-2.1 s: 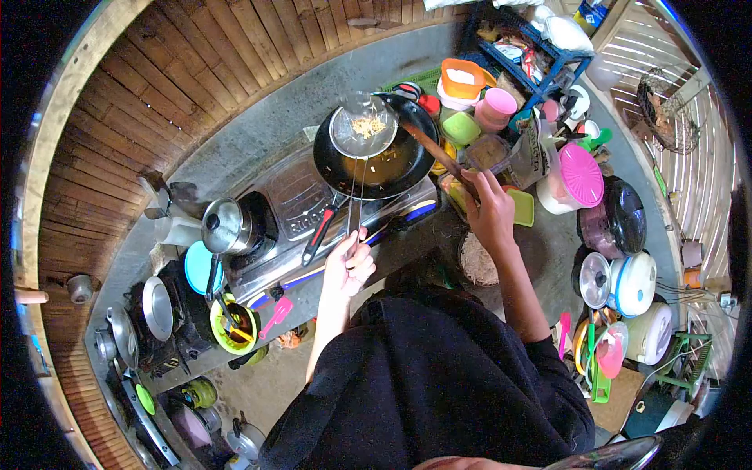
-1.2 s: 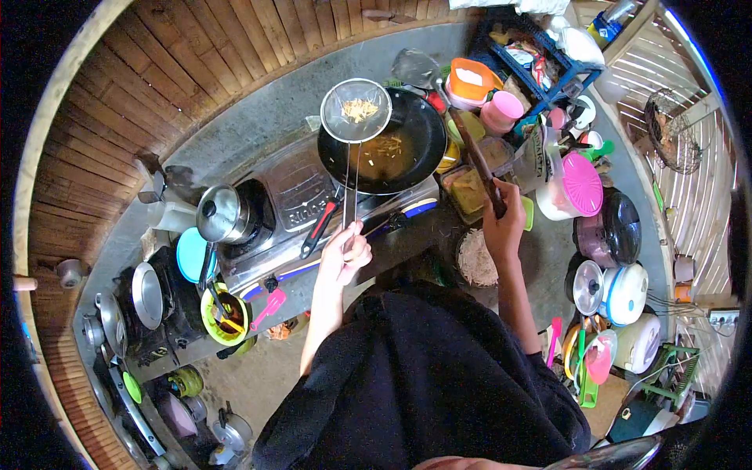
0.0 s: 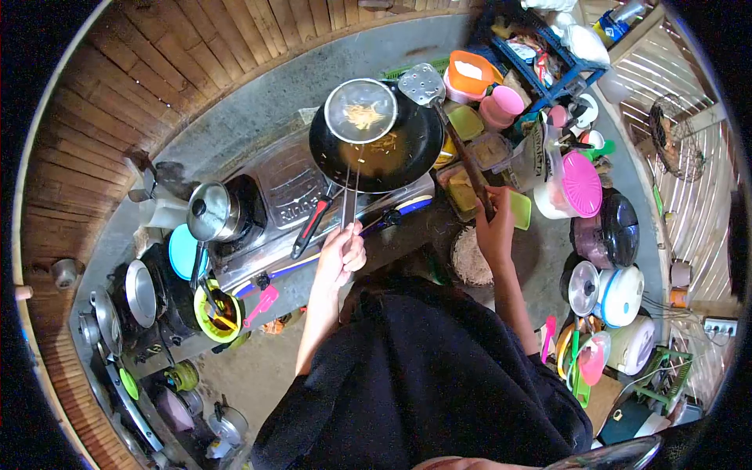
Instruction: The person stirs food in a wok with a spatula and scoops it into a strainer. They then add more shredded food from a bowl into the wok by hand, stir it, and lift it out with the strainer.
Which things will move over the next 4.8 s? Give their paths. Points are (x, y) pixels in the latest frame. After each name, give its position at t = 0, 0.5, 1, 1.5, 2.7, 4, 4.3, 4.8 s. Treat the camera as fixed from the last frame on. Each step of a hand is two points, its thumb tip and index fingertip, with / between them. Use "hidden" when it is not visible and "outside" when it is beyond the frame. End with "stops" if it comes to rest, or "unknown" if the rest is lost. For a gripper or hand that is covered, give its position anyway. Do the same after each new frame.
metal mesh strainer: (358, 125) (344, 122) (337, 142) (325, 138) (333, 117) (330, 115) (331, 115) (337, 120)
slotted spatula with wooden handle: (452, 135) (438, 165) (429, 192) (425, 199) (451, 141) (408, 131) (419, 149) (434, 172)
left hand: (348, 221)/(357, 230) (334, 229)/(343, 240) (319, 239)/(326, 246) (311, 239)/(317, 247) (327, 205)/(335, 212) (321, 206)/(332, 214) (321, 207)/(335, 213) (326, 210)/(337, 217)
right hand: (482, 199)/(490, 188) (465, 213)/(474, 196) (453, 248)/(460, 228) (440, 271)/(451, 250) (481, 147)/(487, 136) (447, 116)/(451, 119) (465, 140)/(467, 139) (482, 180)/(486, 172)

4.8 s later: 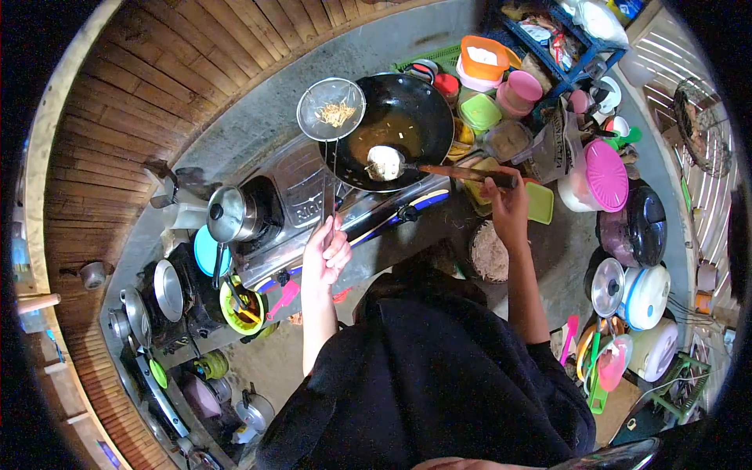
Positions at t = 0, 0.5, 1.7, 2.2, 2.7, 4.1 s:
metal mesh strainer: (330, 125) (322, 136) hidden (325, 135) (314, 125) hidden
slotted spatula with wooden handle: (437, 170) (428, 177) (386, 147) (449, 117) (448, 123) (420, 157)
right hand: (489, 178)/(494, 168) (476, 189)/(484, 178) (424, 207)/(432, 187) (488, 149)/(503, 138) (480, 109)/(491, 105) (476, 153)/(477, 147)

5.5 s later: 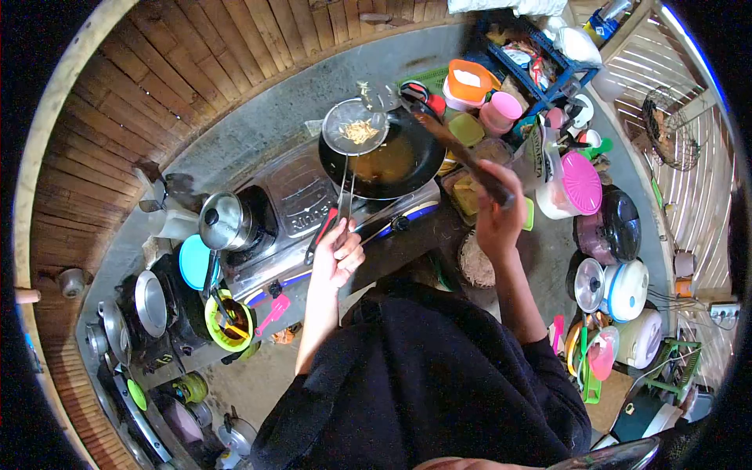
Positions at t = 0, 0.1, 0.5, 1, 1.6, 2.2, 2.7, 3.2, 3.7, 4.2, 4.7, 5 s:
metal mesh strainer: (354, 140) (359, 139) (357, 136) (347, 131) (338, 129) (337, 125) (348, 119) (348, 126) (348, 134) (378, 140) stops
slotted spatula with wooden handle: (441, 135) (424, 137) (418, 139) (457, 144) (412, 149) (417, 162) (435, 182) (436, 184) (446, 183) (455, 132) (444, 144) (463, 131)
right hand: (484, 179)/(494, 161) (460, 187)/(468, 166) (450, 184)/(455, 164) (493, 159)/(499, 152) (452, 133)/(457, 138) (463, 155)/(462, 152) (482, 192)/(483, 185) (482, 197)/(484, 188) (500, 190)/(500, 185) (496, 174)/(506, 158) (470, 189)/(477, 168) (492, 181)/(508, 167)

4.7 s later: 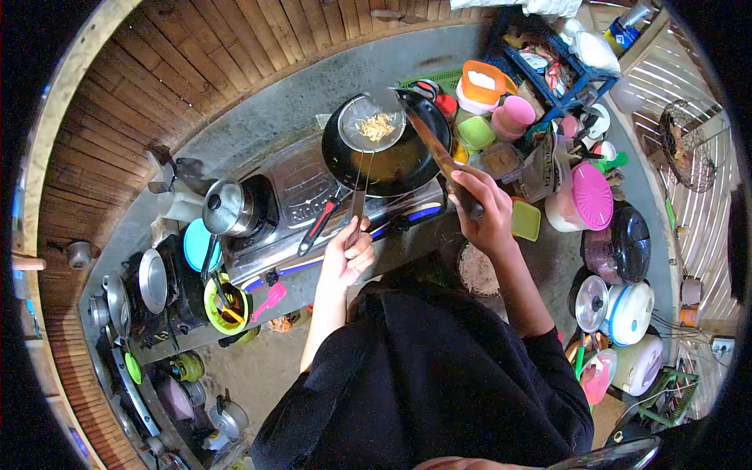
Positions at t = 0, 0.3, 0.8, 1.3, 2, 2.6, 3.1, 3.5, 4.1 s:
metal mesh strainer: (370, 136) (370, 137) (359, 136) (363, 129) (367, 127) (360, 126) (343, 141) (347, 140) (344, 122)
slotted spatula with wooden handle: (430, 142) (452, 130) (469, 144) (445, 165) (439, 175) (412, 194) (398, 201) (394, 196) (426, 179)
left hand: (351, 215)/(363, 223) (351, 214)/(361, 221) (346, 212)/(354, 215) (349, 211)/(356, 214) (351, 211)/(358, 215) (335, 214)/(344, 219) (321, 230)/(329, 235) (326, 225)/(334, 229) (329, 200)/(337, 204)
right hand: (457, 191)/(462, 169) (481, 184)/(498, 170) (505, 192)/(519, 181) (468, 186)/(479, 177) (486, 199)/(489, 196) (426, 235)/(415, 233) (409, 238)/(404, 242) (406, 240)/(405, 245) (439, 216)/(449, 211)

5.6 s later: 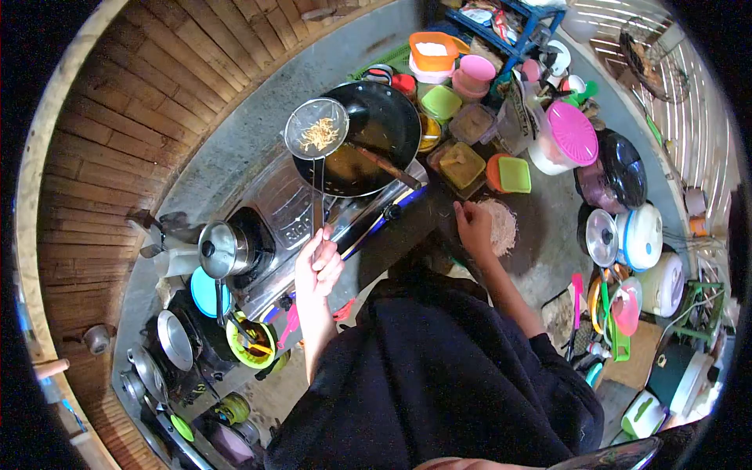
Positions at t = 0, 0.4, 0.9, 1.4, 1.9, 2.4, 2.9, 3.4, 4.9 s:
metal mesh strainer: (316, 143) (327, 148) (360, 142) (355, 135) (344, 133) (336, 131) (337, 130) (338, 128) (335, 136)
left hand: (316, 229)/(325, 233) (313, 233)/(322, 237) (335, 224)/(342, 229) (335, 219)/(341, 224) (328, 217)/(334, 220) (322, 214)/(328, 217) unknown
right hand: (457, 203)/(465, 212) (484, 234)/(489, 227) (485, 234)/(492, 225) (481, 230)/(492, 209) (484, 223)/(488, 213) (487, 221)/(487, 220) (491, 224)/(494, 220) (497, 223)/(503, 218) (514, 209)/(510, 220)

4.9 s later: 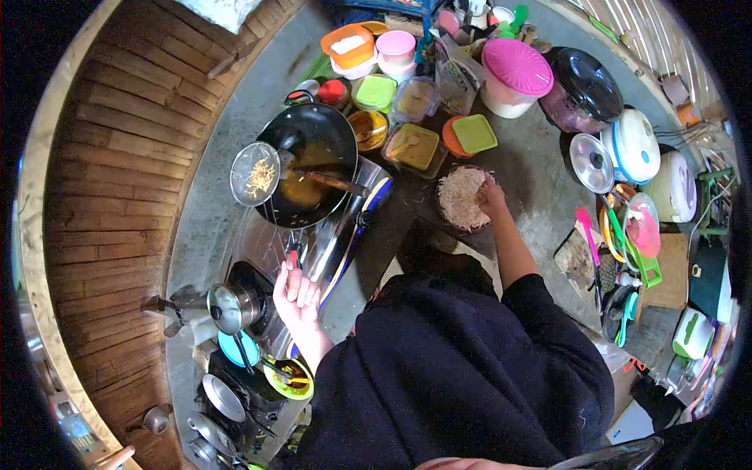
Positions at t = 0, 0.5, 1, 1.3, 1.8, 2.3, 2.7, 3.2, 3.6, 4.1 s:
metal mesh strainer: (259, 187) (252, 189) (239, 197) (236, 199) (236, 196) (230, 204) (231, 204) (227, 208) stops
handful of pale shredded food: (482, 190) (382, 142) (308, 138) (294, 128) (293, 127) (299, 132) (303, 131) (301, 138) (285, 164) (280, 163)
left hand: (279, 262)/(285, 263) (281, 264)/(287, 263) (283, 270)/(290, 270) (280, 269)/(287, 268) (278, 267)/(285, 266) (277, 272)/(283, 272) (278, 273)/(283, 272) (274, 275)/(280, 276) stops
right hand: (486, 169)/(485, 181) (380, 104)/(389, 123) (295, 120)/(296, 123) (294, 123)/(285, 115) (293, 125)/(283, 112) (296, 126)/(290, 116) (301, 125)/(295, 114) (292, 122)/(289, 122) (288, 158)/(275, 152) (275, 160)/(271, 150)

